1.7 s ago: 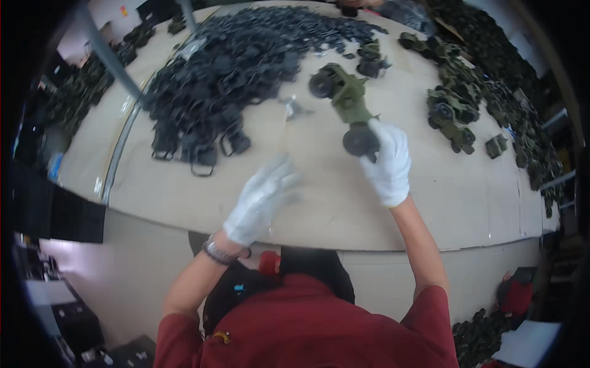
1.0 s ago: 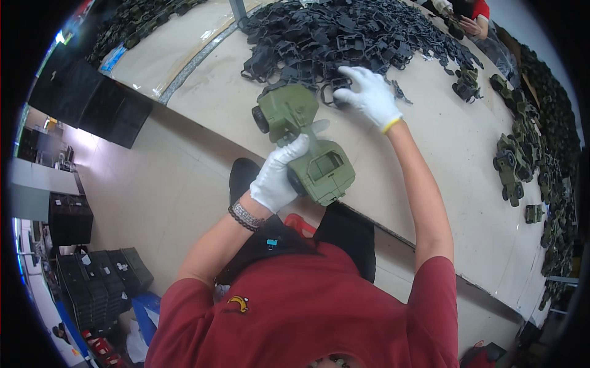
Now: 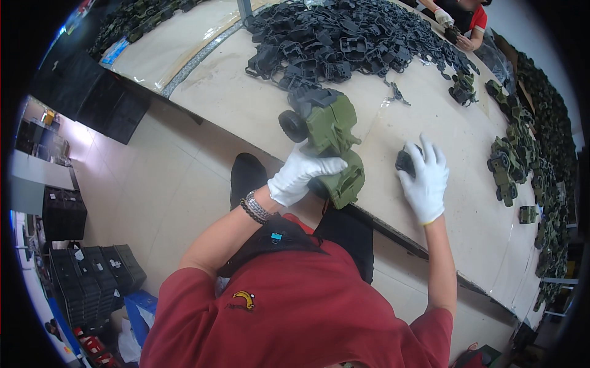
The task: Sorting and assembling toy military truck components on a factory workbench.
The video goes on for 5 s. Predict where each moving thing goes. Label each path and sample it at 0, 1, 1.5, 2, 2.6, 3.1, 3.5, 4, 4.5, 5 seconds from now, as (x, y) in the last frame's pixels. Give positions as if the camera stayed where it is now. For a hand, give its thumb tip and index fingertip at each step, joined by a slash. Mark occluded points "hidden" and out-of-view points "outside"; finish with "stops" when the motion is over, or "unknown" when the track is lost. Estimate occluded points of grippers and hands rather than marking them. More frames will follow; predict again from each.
green toy truck: (330, 145) (338, 129) (350, 139) (390, 130) (504, 130) (494, 80) hidden hidden hidden hidden
green toy truck with gray gun: (462, 88) (462, 88) (462, 88) (462, 88) (462, 88) (464, 83) (459, 105) (365, 97) (325, 115) (328, 140)
dark gray plastic seat frame: (407, 163) (399, 167) (385, 180) (425, 173) (518, 141) hidden hidden hidden hidden hidden
dark gray plastic seat frame: hidden hidden hidden hidden hidden hidden hidden hidden (407, 68) (437, 149)
left hand: (342, 164)/(343, 133) (350, 128)/(350, 121) (364, 142)/(364, 138) (402, 124)/(406, 129) (490, 127)/(479, 148) (464, 106)/(469, 86) (452, 122)/(460, 110) (332, 77)/(346, 71) (320, 96)/(341, 102) (323, 118)/(347, 128)
right hand: (406, 169)/(412, 147) (383, 180)/(396, 144) (370, 198)/(385, 152) (397, 212)/(441, 149) (507, 136)/(520, 136) (493, 107)/(500, 105) (490, 120)/(493, 116) (409, 99)/(380, 89) (402, 73)/(409, 58) (453, 153)/(435, 134)

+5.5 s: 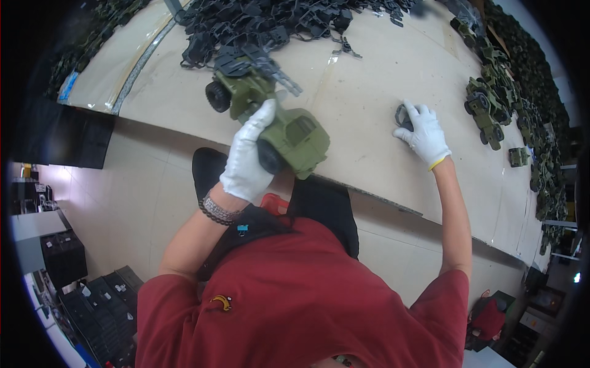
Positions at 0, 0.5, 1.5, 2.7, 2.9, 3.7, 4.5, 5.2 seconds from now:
green toy truck with gray gun: (269, 118) (274, 114) (285, 123) hidden hidden hidden hidden hidden
green toy truck with gray gun: outside outside outside outside outside (211, 115) (219, 131) (237, 121)
dark gray plastic seat frame: (405, 117) (331, 157) (313, 120) hidden hidden hidden hidden hidden
dark gray plastic seat frame: hidden hidden hidden hidden hidden hidden (353, 4) (383, 87)
left hand: (265, 104)/(283, 98) (296, 128)/(299, 114) (270, 121)/(300, 117) (185, 109)/(181, 100) (230, 107)/(226, 91) (203, 106)/(217, 94) (202, 123)/(220, 112) (221, 106)/(250, 100)
right hand: (399, 131)/(408, 101) (311, 181)/(326, 119) (277, 180)/(322, 107) outside outside (342, 52)/(347, 44) (344, 16)/outside (379, 91)/(386, 71)

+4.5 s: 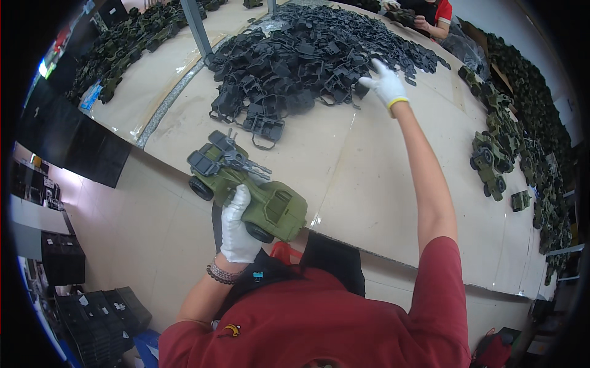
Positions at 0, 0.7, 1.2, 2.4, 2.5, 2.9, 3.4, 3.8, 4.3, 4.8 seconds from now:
green toy truck with gray gun: (249, 193) (276, 194) (273, 214) (371, 218) (265, 164) hidden hidden hidden hidden hidden
green toy truck: (489, 175) (489, 175) (489, 175) (489, 175) (489, 175) (486, 174) (471, 156) (418, 140) (220, 196) (234, 199)
dark gray plastic seat frame: (373, 66) (397, 153) (331, 217) (328, 200) (270, 154) hidden hidden hidden hidden hidden
dark gray plastic seat frame: hidden hidden hidden hidden hidden (267, 130) (267, 130) (267, 130) (269, 130) (365, 178)
left hand: (237, 187)/(251, 175) (255, 173)/(280, 168) (293, 193)/(294, 177) (301, 191)/(310, 186) (225, 133)/(248, 139) (160, 55)/(169, 58) (359, 210)/(358, 200) (338, 182)/(350, 188) (212, 186)/(233, 179) (231, 194)/(246, 182)
right hand: (364, 79)/(376, 60) (393, 157)/(401, 136) (318, 243)/(326, 190) (364, 235)/(390, 175) (450, 190)/(475, 167) (488, 190)/(501, 184) (470, 167)/(490, 162) (420, 167)/(430, 160) (290, 131)/(277, 126) (367, 163)/(370, 168)

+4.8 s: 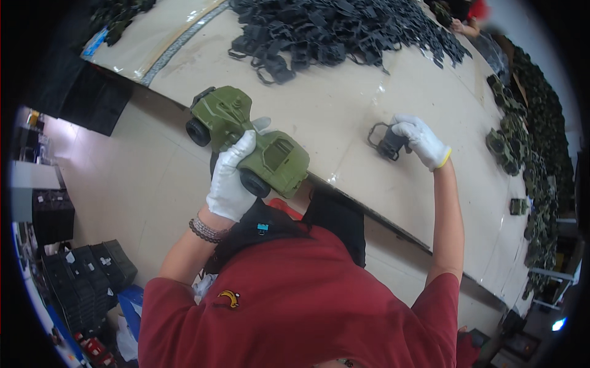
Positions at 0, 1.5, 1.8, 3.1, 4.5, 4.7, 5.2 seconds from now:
green toy truck: (249, 140) (311, 134) (323, 135) hidden hidden hidden hidden
green toy truck: (504, 152) (504, 152) (504, 152) (502, 151) (380, 219) (372, 213) (305, 168)
dark gray plastic seat frame: (388, 141) (357, 171) (365, 158) hidden hidden hidden hidden
left hand: (250, 132)/(266, 123) (341, 154)/(337, 134) (335, 116)/(361, 127) (386, 150)/(378, 132) (371, 155)/(371, 189) (342, 213)/(381, 223) (300, 183)/(327, 156)
right hand: (393, 126)/(394, 133) (345, 199)/(361, 140) (347, 229)/(401, 142) (504, 166)/(510, 163) (402, 198)/(394, 189) (366, 126)/(350, 124) (383, 52)/(386, 44)

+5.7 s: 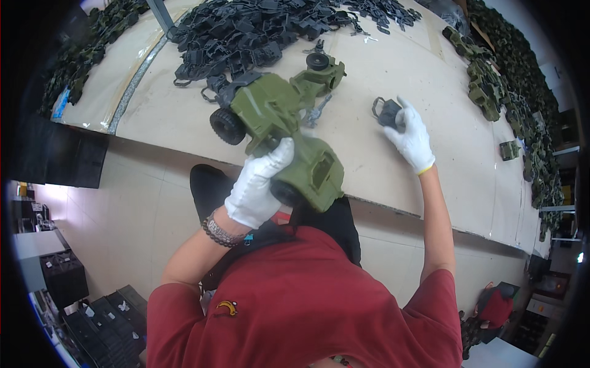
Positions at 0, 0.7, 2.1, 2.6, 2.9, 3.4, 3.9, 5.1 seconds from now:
green toy truck: (281, 143) (281, 129) (415, 127) (389, 25) stops
green toy truck: hidden hidden (502, 104) (485, 101) (481, 98) (477, 105) (411, 110) (202, 189)
dark gray plastic seat frame: (388, 112) (342, 162) (450, 142) hidden hidden hidden hidden hidden
left hand: (287, 139)/(303, 126) (299, 141)/(296, 122) (390, 172)/(380, 159) (300, 118)/(292, 75) (290, 115)/(286, 91) (295, 113)/(296, 92) (304, 132)/(330, 155) (223, 176)/(244, 154)
right hand: (387, 130)/(398, 117) (327, 181)/(335, 133) (457, 138)/(455, 136) (475, 97)/(483, 93) (481, 105)/(486, 90) (476, 110)/(485, 103) (422, 114)/(402, 74) (299, 23)/(301, 13)

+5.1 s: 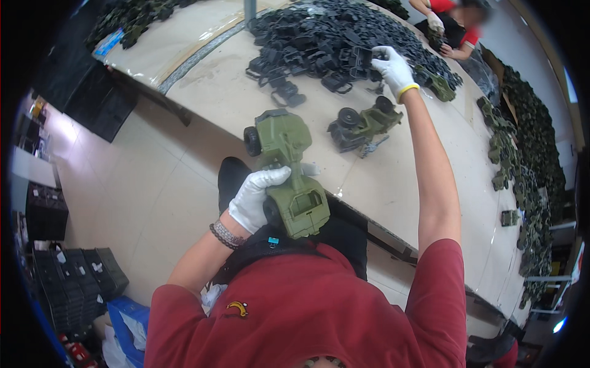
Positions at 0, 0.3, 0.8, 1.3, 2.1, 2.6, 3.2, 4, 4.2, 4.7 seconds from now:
green toy truck: (289, 173) (323, 178) (381, 184) (388, 191) (401, 179) (408, 176) (411, 177) (452, 201) (469, 200) (452, 101)
dark gray plastic seat frame: (365, 61) (419, 143) (418, 170) (433, 197) (417, 209) (413, 206) (412, 211) (448, 217) (485, 224) hidden
dark gray plastic seat frame: (374, 63) (429, 144) (427, 171) (433, 172) stops
left hand: (286, 171)/(305, 158) (301, 172)/(319, 160) (366, 186)/(370, 173) (362, 194)/(368, 177) (386, 164)/(386, 163) (393, 178)/(389, 161) (396, 183)/(393, 160) (422, 175)/(436, 199) (448, 186)/(441, 209) (328, 156)/(326, 130)
right hand: (370, 61)/(372, 52) (427, 141)/(428, 129) (425, 183)/(432, 166) (442, 205)/(441, 202) (402, 221)/(418, 193) (401, 216)/(415, 187) (399, 221)/(415, 189) (408, 236)/(449, 213) (478, 229)/(492, 222) (475, 110)/(473, 114)

